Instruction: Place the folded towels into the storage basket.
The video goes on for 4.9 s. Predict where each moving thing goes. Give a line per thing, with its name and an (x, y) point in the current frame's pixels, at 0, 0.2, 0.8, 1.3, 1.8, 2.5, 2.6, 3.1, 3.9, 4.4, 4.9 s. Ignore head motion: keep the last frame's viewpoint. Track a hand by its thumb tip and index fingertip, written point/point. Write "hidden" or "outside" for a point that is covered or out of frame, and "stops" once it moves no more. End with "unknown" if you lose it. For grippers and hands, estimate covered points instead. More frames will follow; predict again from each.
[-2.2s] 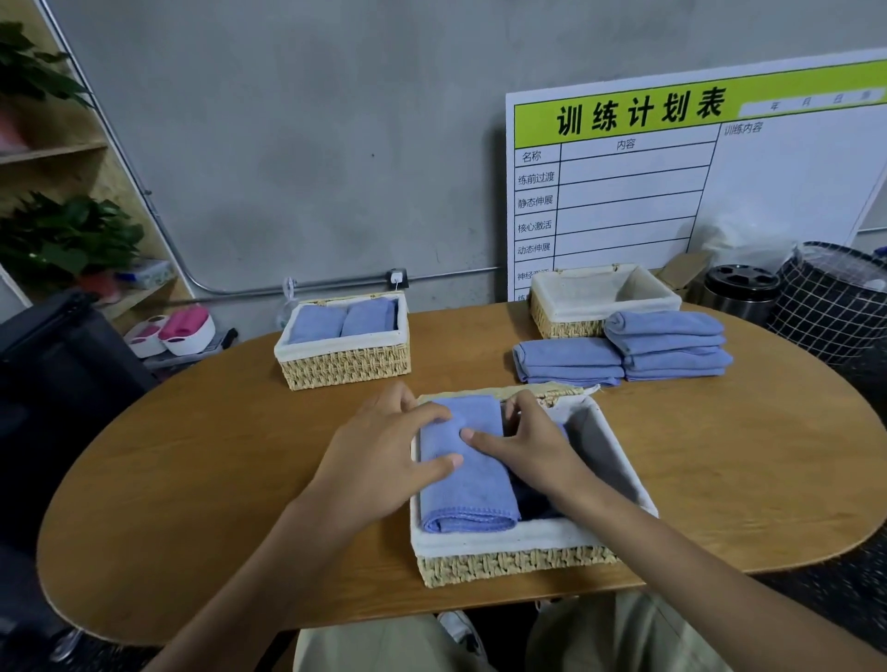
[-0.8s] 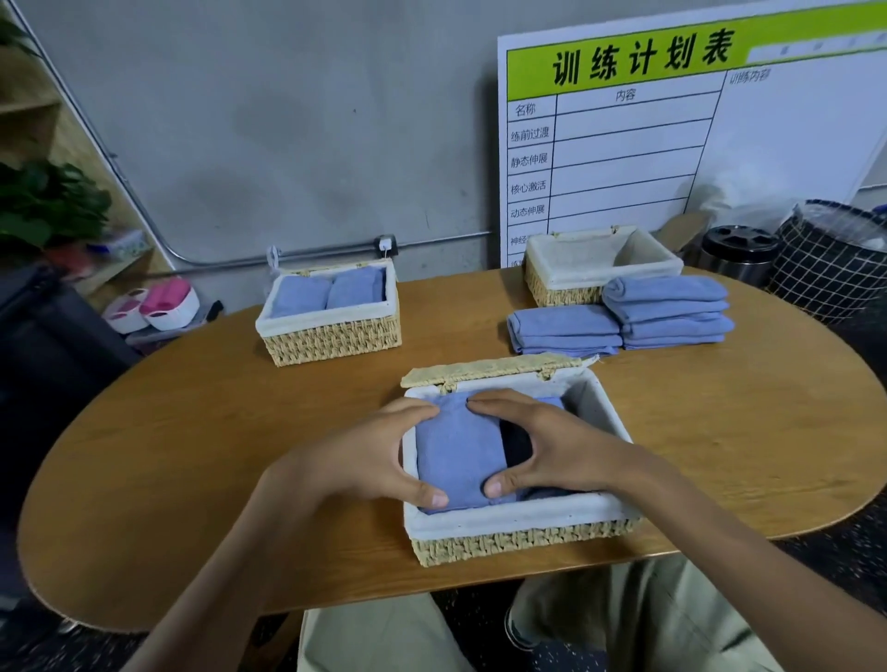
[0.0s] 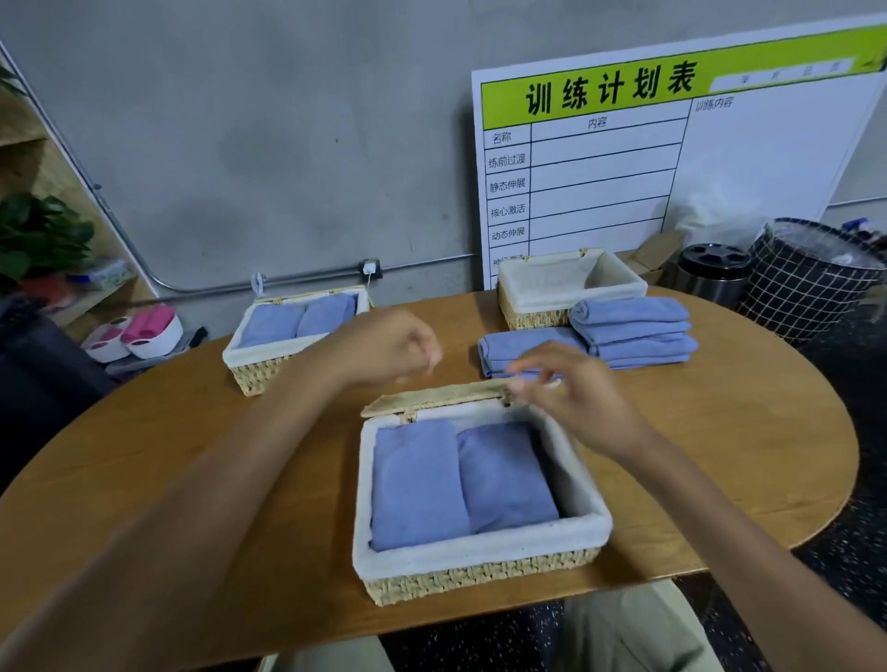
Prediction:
folded blue towel: (527, 348) (527, 348) (531, 350) (515, 289) (509, 425) (497, 453) (498, 453) (499, 461) (500, 469) (448, 294) (448, 294)
lined wicker basket with lid: (478, 502) (478, 502) (478, 502) (478, 502) (478, 502) (478, 502) (478, 502) (478, 502) (478, 502) (473, 511) (459, 437)
left hand: (425, 358)/(435, 370) (498, 327)/(499, 337) (518, 345)/(510, 334) (499, 301)/(469, 288) (470, 414)/(451, 412) (484, 460)/(476, 415) (486, 479)/(486, 415) (492, 496)/(483, 417) (491, 518)/(483, 423) (461, 532)/(458, 465) (468, 468)/(453, 397)
right hand: (509, 384)/(506, 375) (559, 378)/(552, 374) (576, 374)/(569, 374) (554, 287)/(559, 289) (504, 407)/(520, 367) (499, 463)/(492, 406) (494, 477)/(491, 414) (500, 489)/(491, 426) (508, 508)/(488, 420) (526, 530)/(519, 425) (490, 454)/(508, 356)

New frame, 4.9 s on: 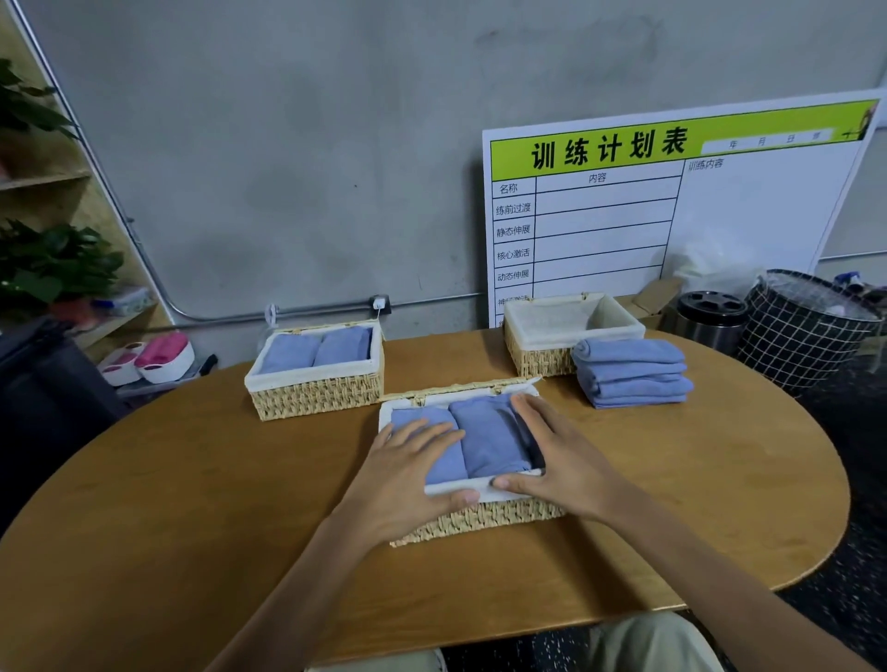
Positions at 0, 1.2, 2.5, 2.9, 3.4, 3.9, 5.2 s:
lined wicker basket with lid: (468, 464) (449, 376) (445, 348) stops
lined wicker basket with lid: (571, 333) (571, 333) (571, 333) (572, 332) (562, 336) (576, 291) (464, 410)
left hand: (477, 493)/(463, 427) (448, 379)/(421, 327) (442, 349)/(416, 312) (545, 333)/(522, 289) (559, 347)/(525, 291) (564, 305)/(529, 242) (437, 467)/(362, 363)
right hand: (498, 479)/(515, 389) (457, 376)/(484, 317) (458, 342)/(484, 296) (609, 307)/(635, 279) (596, 333)/(616, 291) (609, 288)/(641, 238) (503, 437)/(536, 353)

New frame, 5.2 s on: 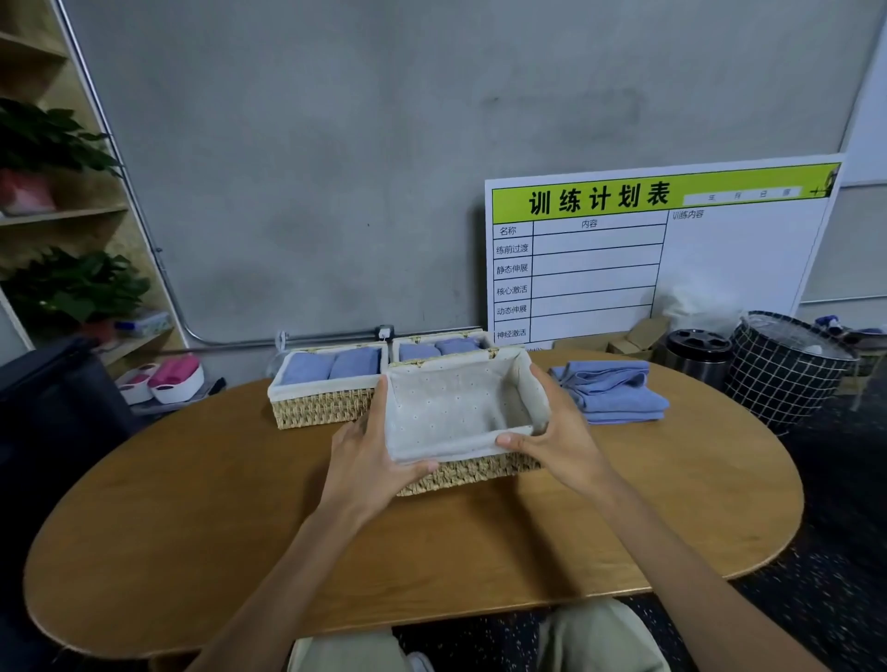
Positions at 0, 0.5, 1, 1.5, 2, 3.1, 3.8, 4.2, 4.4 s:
lined wicker basket with lid: (464, 420) (459, 442) (452, 472) stops
folded blue towel: (604, 376) (604, 376) (604, 376) (604, 376) (604, 376) (592, 378) (592, 372) (591, 342) (547, 343)
left hand: (441, 456)/(382, 368) (434, 482)/(365, 385) (430, 503)/(369, 416) (414, 478)/(372, 411) (537, 345)/(537, 355) (569, 378)/(566, 374) (583, 371)/(571, 356) (569, 335)/(573, 317) (524, 334)/(527, 319)
right hand: (497, 434)/(526, 365) (496, 460)/(524, 387) (486, 487)/(501, 418) (489, 468)/(510, 409) (604, 362)/(605, 361) (610, 367)/(615, 356) (611, 367)/(626, 348) (606, 334)/(613, 322) (574, 328)/(572, 319)

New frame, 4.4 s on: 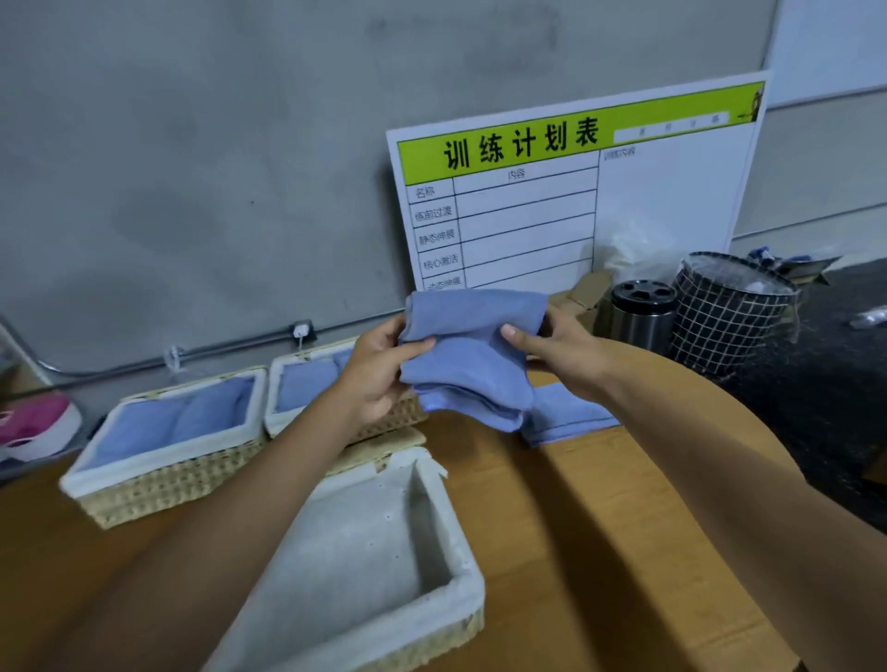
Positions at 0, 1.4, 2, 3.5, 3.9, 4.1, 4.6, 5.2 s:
folded blue towel: (468, 352) (240, 504) (241, 586) (284, 595) (279, 606) stops
folded blue towel: (568, 414) (568, 414) (568, 414) (568, 414) (568, 414) (568, 414) (556, 405) (457, 383)
left hand: (433, 344)/(436, 321) (247, 471)/(262, 454) (235, 564)/(230, 518) (269, 660)/(277, 557) (313, 464)/(301, 484) (472, 411)/(473, 424) (540, 387)/(529, 400) (447, 374)/(427, 365)
right hand: (503, 326)/(500, 312) (254, 447)/(276, 448) (269, 547)/(312, 506) (312, 621)/(297, 531) (446, 418)/(450, 415) (558, 420)/(548, 400) (566, 426)/(558, 419) (482, 376)/(486, 353)

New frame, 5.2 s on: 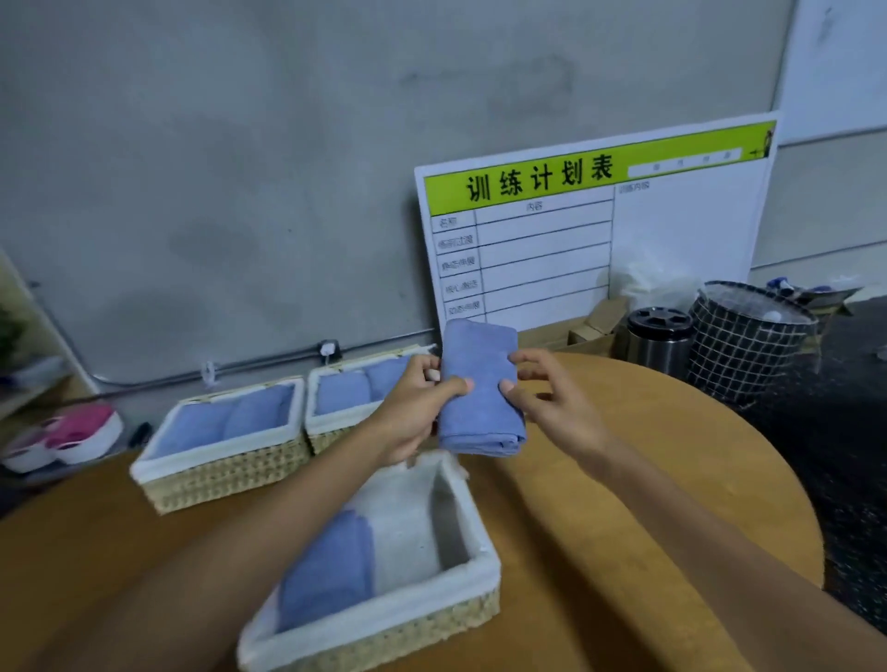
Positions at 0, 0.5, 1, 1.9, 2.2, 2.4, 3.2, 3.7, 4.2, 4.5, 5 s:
lined wicker basket with lid: (374, 568) (374, 568) (374, 568) (374, 568) (374, 568) (374, 568) (519, 528) (575, 467) (546, 397) (528, 375) (513, 367)
folded blue towel: (480, 388) (412, 501) (412, 516) (422, 530) (423, 529) (520, 353) stops
left hand: (471, 381)/(453, 373) (378, 516)/(358, 485) (396, 554)/(391, 514) (392, 587)/(384, 505) (390, 586)/(384, 508) (327, 511)/(326, 462) (445, 487)/(412, 440) (565, 509)/(494, 410) (544, 416)/(481, 362) (525, 387)/(473, 357) (506, 376)/(461, 357)
right hand: (501, 383)/(505, 363) (417, 495)/(426, 474) (425, 530)/(424, 514) (420, 568)/(410, 522) (424, 568)/(411, 522) (403, 519)/(409, 466) (593, 470)/(587, 432) (628, 481)/(633, 419) (589, 390)/(585, 366) (568, 365)/(567, 344) (547, 355)/(549, 336)

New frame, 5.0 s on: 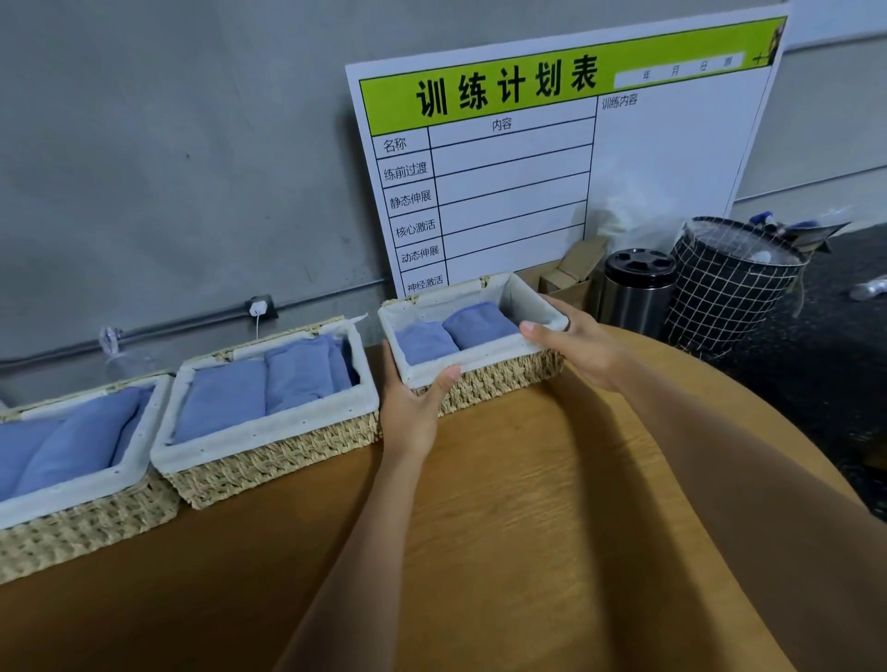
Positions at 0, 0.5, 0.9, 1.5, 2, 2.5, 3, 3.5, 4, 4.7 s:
lined wicker basket with lid: (269, 414) (269, 414) (269, 414) (269, 414) (269, 414) (269, 414) (269, 414) (295, 417) (282, 410) (237, 419)
left hand: (460, 364)/(400, 335) (410, 381)/(417, 352) (390, 276)/(364, 299) (384, 248)/(380, 277) (352, 232)/(380, 237) (461, 335)/(424, 308) (205, 321)/(195, 336) (223, 336)/(203, 341) (199, 303)/(184, 306) (148, 381)/(158, 363)
right hand: (519, 330)/(520, 302) (520, 272)/(536, 288) (501, 239)/(521, 276) (511, 217)/(511, 264) (550, 191)/(513, 251) (549, 263)/(543, 292) (329, 267)/(355, 291) (300, 287)/(342, 306) (298, 256)/(340, 280) (286, 316)/(319, 322)

